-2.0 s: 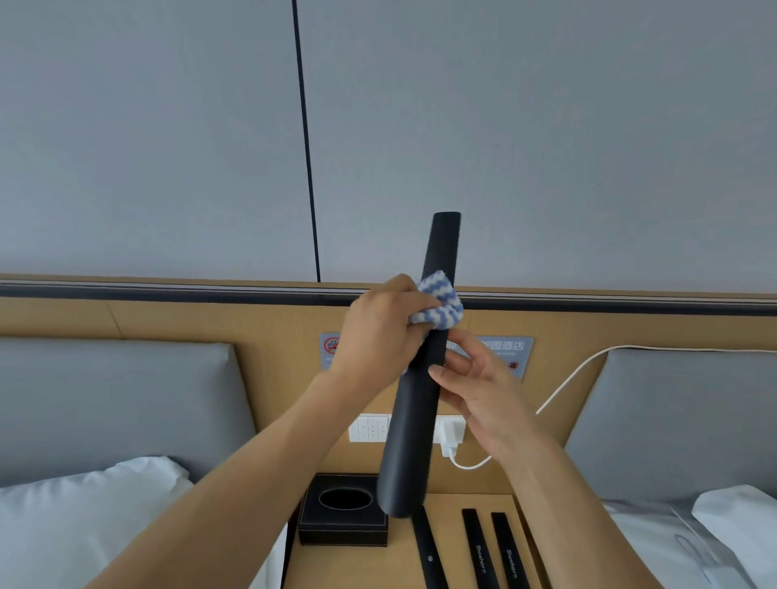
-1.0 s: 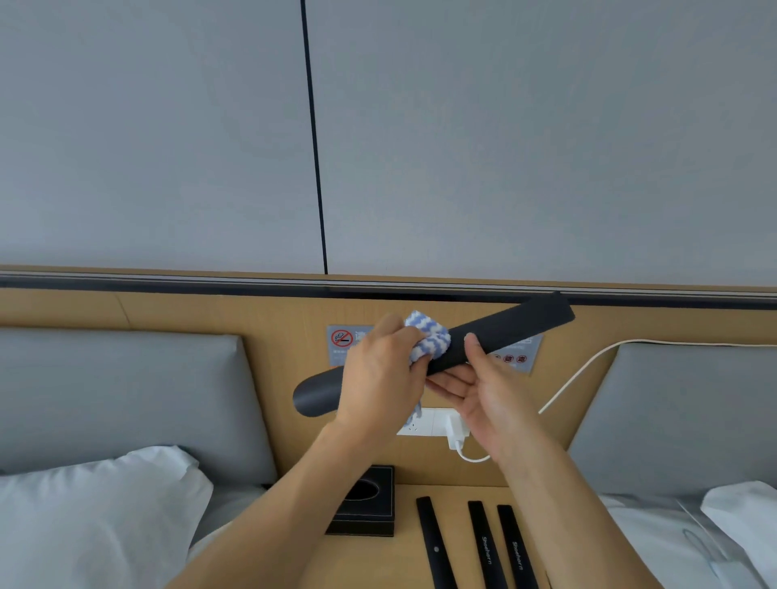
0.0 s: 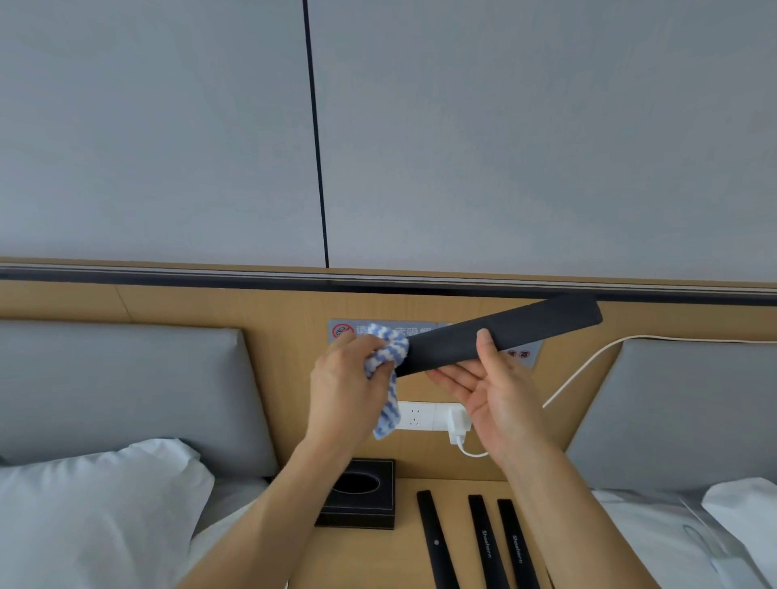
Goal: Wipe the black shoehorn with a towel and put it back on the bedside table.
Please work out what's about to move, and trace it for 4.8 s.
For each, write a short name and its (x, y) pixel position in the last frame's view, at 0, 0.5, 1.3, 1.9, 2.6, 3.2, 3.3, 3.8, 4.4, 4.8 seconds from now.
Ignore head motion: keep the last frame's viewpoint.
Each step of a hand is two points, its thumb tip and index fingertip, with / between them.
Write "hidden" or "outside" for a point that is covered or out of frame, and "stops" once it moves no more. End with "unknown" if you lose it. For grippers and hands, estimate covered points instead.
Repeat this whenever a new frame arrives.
black shoehorn: (459, 342) (467, 392) (481, 499) (483, 576) (465, 561) stops
black shoehorn: (438, 555) (438, 555) (438, 555) (438, 555) (438, 555) (438, 555) (438, 555) (438, 551) (438, 537) (432, 453)
blue and white striped towel: (387, 364) (434, 413) (427, 508) (407, 549) (402, 539) (393, 539) (390, 541) (382, 534) (386, 493) (373, 419)
left hand: (386, 359)/(386, 351) (440, 396)/(441, 385) (433, 491)/(433, 481) (410, 534)/(408, 526) (402, 525)/(398, 517) (393, 527)/(390, 518) (390, 529)/(386, 521) (383, 519)/(379, 512) (385, 480)/(387, 468) (371, 408)/(377, 396)
right hand: (478, 334)/(454, 334) (460, 406)/(458, 385) (466, 527)/(483, 502) (470, 588)/(489, 583) (451, 555)/(474, 557) (430, 579)/(451, 563) (441, 583)/(451, 569) (432, 564)/(443, 563) (440, 529)/(425, 520) (436, 476)/(422, 443)

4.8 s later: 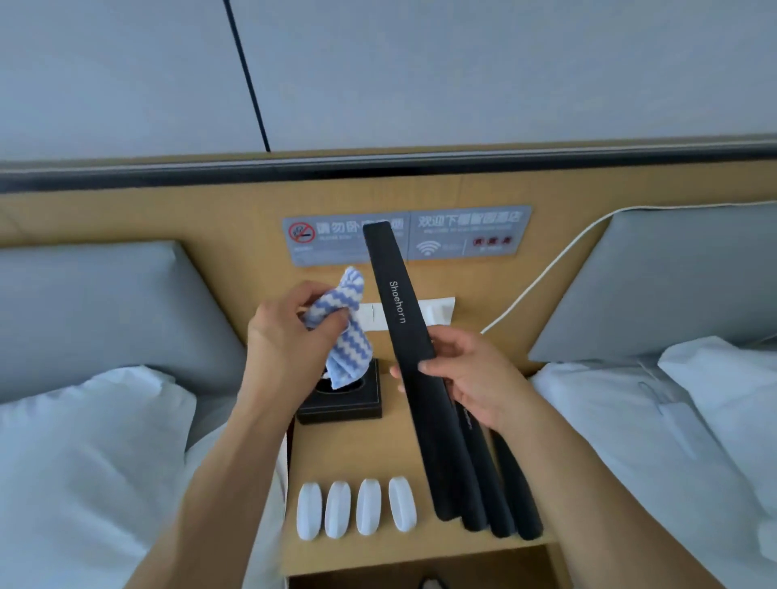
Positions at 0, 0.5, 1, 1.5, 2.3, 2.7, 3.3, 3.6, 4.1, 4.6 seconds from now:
black shoehorn: (413, 355) (397, 331) (414, 298) (398, 287) (427, 240) (490, 252) (490, 249) (479, 247) (442, 260) (427, 267)
blue and white striped towel: (344, 325) (376, 205) (423, 244) (388, 80) (451, 222) (429, 249) (339, 238) (404, 258) (411, 294) (395, 305)
left hand: (340, 313)/(345, 299) (369, 225)/(368, 222) (399, 280)/(409, 272) (375, 71)/(370, 83) (435, 230)/(439, 235) (405, 261)/(418, 261) (318, 246)/(334, 243) (382, 266)/(399, 266) (421, 272)/(425, 270) (409, 277)/(413, 273)
right hand: (419, 374)/(401, 343) (395, 342)/(382, 315) (414, 307)/(407, 283) (402, 306)/(407, 311) (433, 288)/(435, 227) (515, 240)/(495, 235) (523, 240)/(504, 234) (492, 236)/(474, 237) (440, 290)/(428, 257) (416, 290)/(421, 265)

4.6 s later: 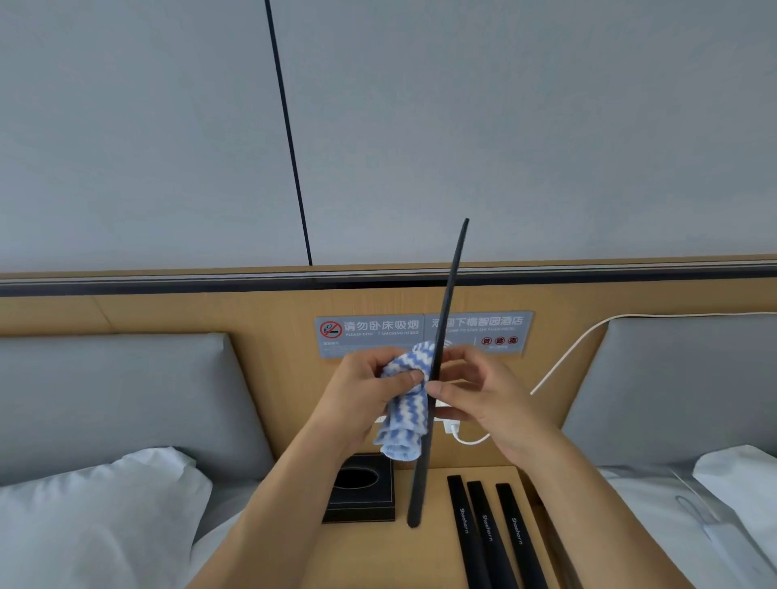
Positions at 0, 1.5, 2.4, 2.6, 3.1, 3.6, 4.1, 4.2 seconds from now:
black shoehorn: (437, 364) (425, 397) (435, 386) (423, 383) (446, 360) (469, 357) (466, 365) (469, 365)
blue and white striped towel: (407, 398) (406, 316) (438, 320) (427, 327) (424, 342) (401, 349) (342, 370) (354, 370)
left hand: (419, 374)/(423, 371) (397, 335)/(408, 331) (433, 331)/(429, 336) (423, 334)/(429, 336) (420, 344)/(419, 343) (393, 365)/(403, 358) (332, 382)/(340, 388) (344, 385)/(353, 391)
right hand: (424, 386)/(429, 364) (429, 413)/(415, 379) (432, 385)/(430, 349) (423, 401)/(418, 354) (454, 350)/(426, 349) (495, 344)/(470, 340) (500, 353)/(466, 341) (494, 353)/(461, 343)

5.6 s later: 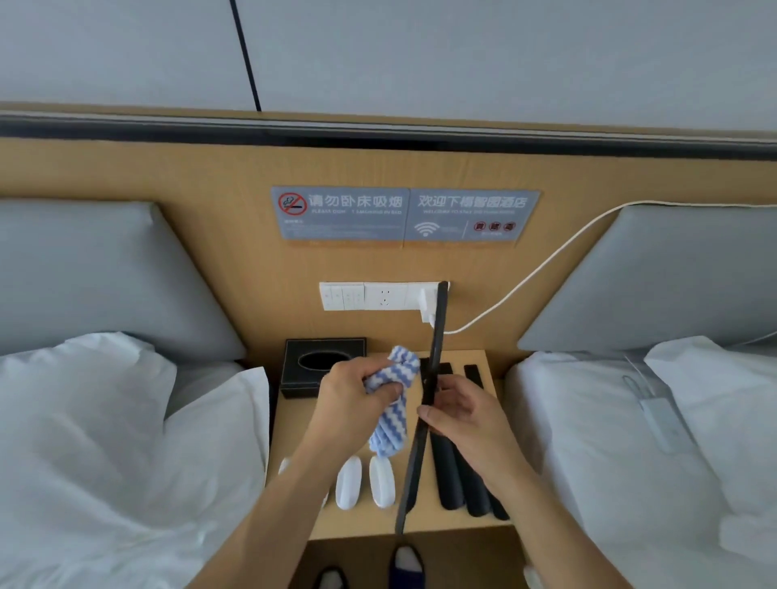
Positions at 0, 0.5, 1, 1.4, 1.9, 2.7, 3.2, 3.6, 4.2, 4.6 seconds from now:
black shoehorn: (426, 401) (421, 442) (417, 439) (414, 431) stops
blue and white striped towel: (391, 398) (366, 411) (345, 425) (343, 415) (363, 378) (409, 302) (395, 318) (388, 319) (395, 331) (370, 323)
left hand: (396, 386)/(404, 372) (367, 402)/(372, 395) (345, 416)/(344, 402) (342, 402)/(343, 391) (360, 366)/(366, 350) (374, 271)/(371, 286) (345, 257)/(336, 255) (391, 310)/(390, 292) (336, 282)/(340, 280) (315, 264)/(319, 264)
right hand: (418, 411)/(424, 384) (406, 434)/(419, 430) (408, 428)/(421, 408) (404, 404)/(414, 399) (380, 357)/(361, 333) (426, 284)/(430, 271) (416, 275)/(402, 269) (390, 305)/(377, 269) (439, 314)/(424, 320) (441, 327)/(437, 331)

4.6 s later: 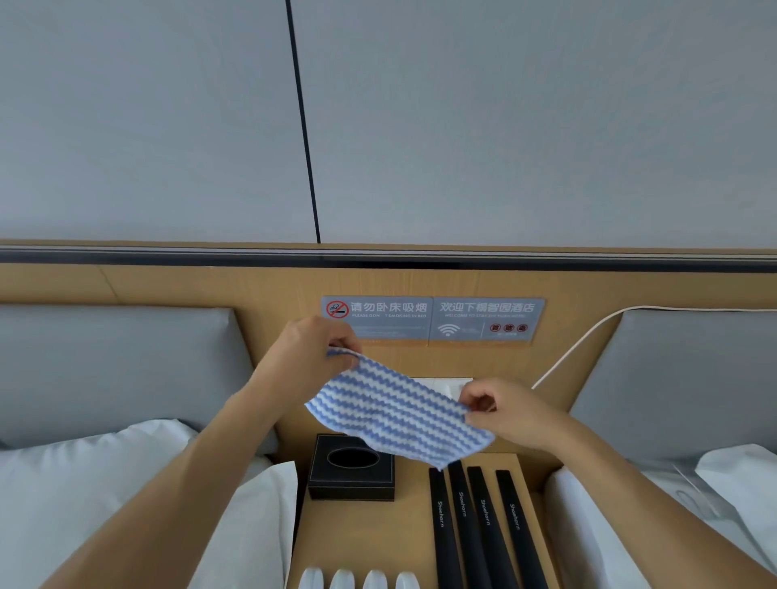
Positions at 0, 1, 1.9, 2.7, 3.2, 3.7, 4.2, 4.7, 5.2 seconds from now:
blue and white striped towel: (398, 410) (422, 412) (424, 432) (378, 554) (364, 531) (363, 537) (363, 546) (359, 540) (359, 540)
white oval brush: (311, 581) (311, 581) (311, 581) (311, 581) (311, 581) (311, 581) (311, 581) (311, 582) (315, 555)
left hand: (356, 359)/(359, 359) (413, 383)/(405, 379) (388, 424)/(384, 365) (354, 519)/(351, 515) (340, 507)/(335, 499) (345, 532)/(352, 510) (344, 548)/(354, 518) (318, 566)/(297, 562) (318, 556)/(312, 556)
right hand: (462, 418)/(457, 421) (440, 384)/(437, 379) (424, 407)/(415, 397) (393, 509)/(390, 513) (383, 506)/(387, 500) (379, 539)/(366, 514) (376, 555)/(368, 519) (405, 573)/(424, 565) (418, 574)/(422, 571)

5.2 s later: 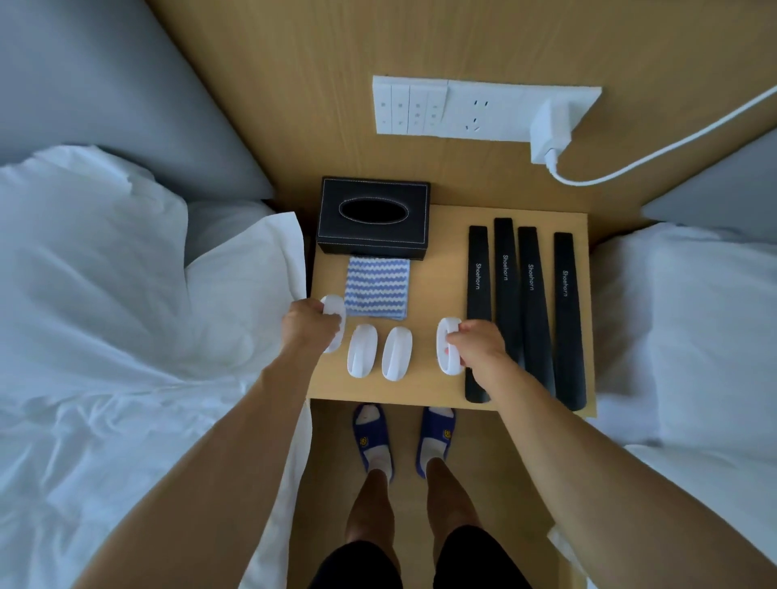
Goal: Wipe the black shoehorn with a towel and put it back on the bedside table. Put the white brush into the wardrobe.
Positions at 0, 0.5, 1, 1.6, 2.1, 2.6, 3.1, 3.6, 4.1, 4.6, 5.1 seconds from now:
white oval brush: (331, 323) (557, 193) hidden hidden hidden hidden hidden hidden hidden hidden hidden
white oval brush: (449, 345) (641, 253) hidden hidden hidden hidden hidden hidden hidden hidden hidden
left hand: (337, 316)/(329, 314) (556, 181)/(559, 198) unknown
right hand: (449, 337)/(453, 332) (674, 243)/(658, 236) unknown

